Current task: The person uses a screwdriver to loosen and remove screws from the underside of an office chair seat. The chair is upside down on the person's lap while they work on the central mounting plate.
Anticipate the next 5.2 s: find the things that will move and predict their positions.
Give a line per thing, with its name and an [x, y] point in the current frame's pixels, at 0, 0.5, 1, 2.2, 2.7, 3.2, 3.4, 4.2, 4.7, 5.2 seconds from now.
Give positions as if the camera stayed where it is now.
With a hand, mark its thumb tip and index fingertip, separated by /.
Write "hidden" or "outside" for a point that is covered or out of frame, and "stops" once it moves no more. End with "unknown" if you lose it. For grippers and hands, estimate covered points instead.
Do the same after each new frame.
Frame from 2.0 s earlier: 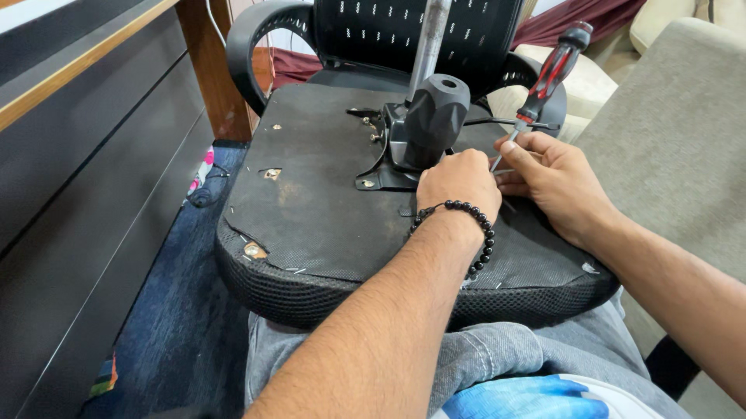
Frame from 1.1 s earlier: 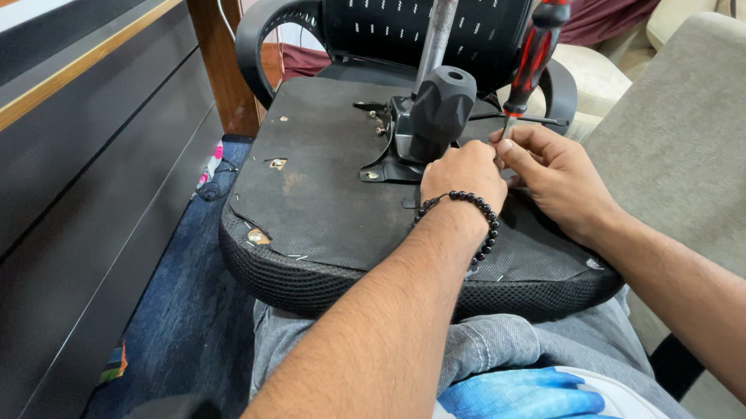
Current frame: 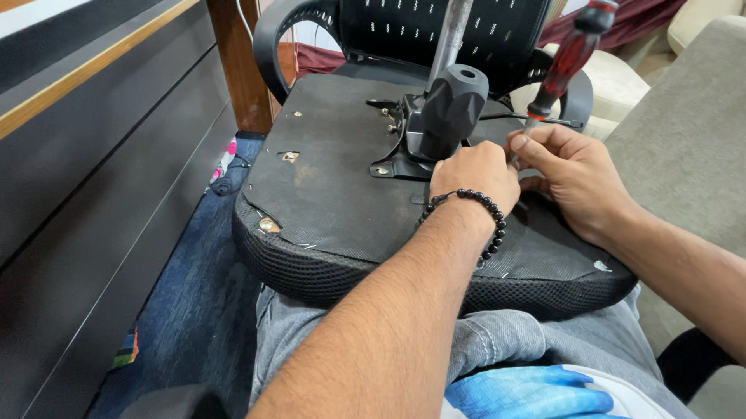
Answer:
red and black screwdriver: [545, 97] [542, 96] [552, 101] [557, 104] [558, 107] [540, 98] stops

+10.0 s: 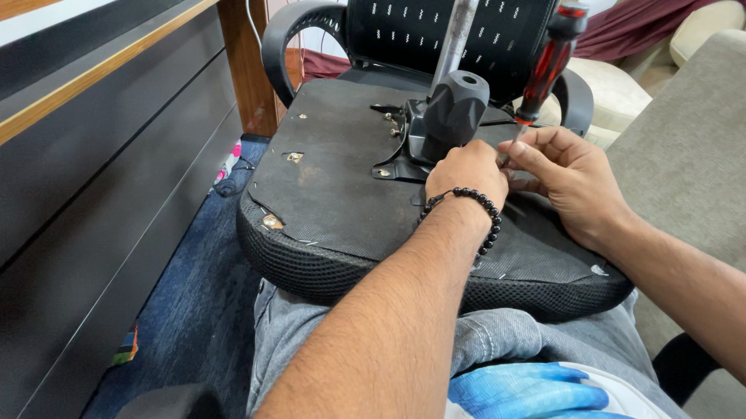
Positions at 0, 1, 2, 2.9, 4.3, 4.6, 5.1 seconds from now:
red and black screwdriver: [533, 99] [557, 102] [553, 100] [565, 113] [548, 104] [546, 104] [552, 106]
left hand: [504, 171]/[490, 165] [505, 180]/[492, 176] stops

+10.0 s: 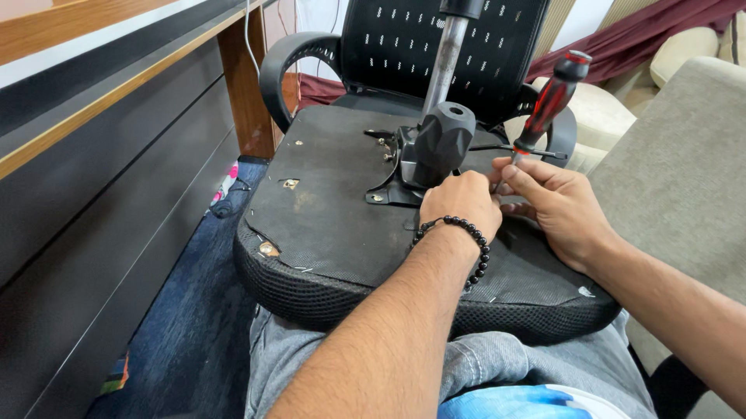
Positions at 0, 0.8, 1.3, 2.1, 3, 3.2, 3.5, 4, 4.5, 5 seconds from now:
red and black screwdriver: [533, 130] [531, 131] [539, 133] [535, 130] [533, 130] [531, 130] [533, 134] [550, 142] [544, 136] [535, 134]
right hand: [512, 170]/[495, 168] [512, 173]/[493, 171] [515, 176]/[507, 177] [519, 167]/[501, 173] [518, 169]/[496, 166] [513, 170]/[498, 172] [511, 171]/[510, 177] [511, 172]/[520, 175] [517, 169]/[497, 168] [509, 168]/[500, 175]

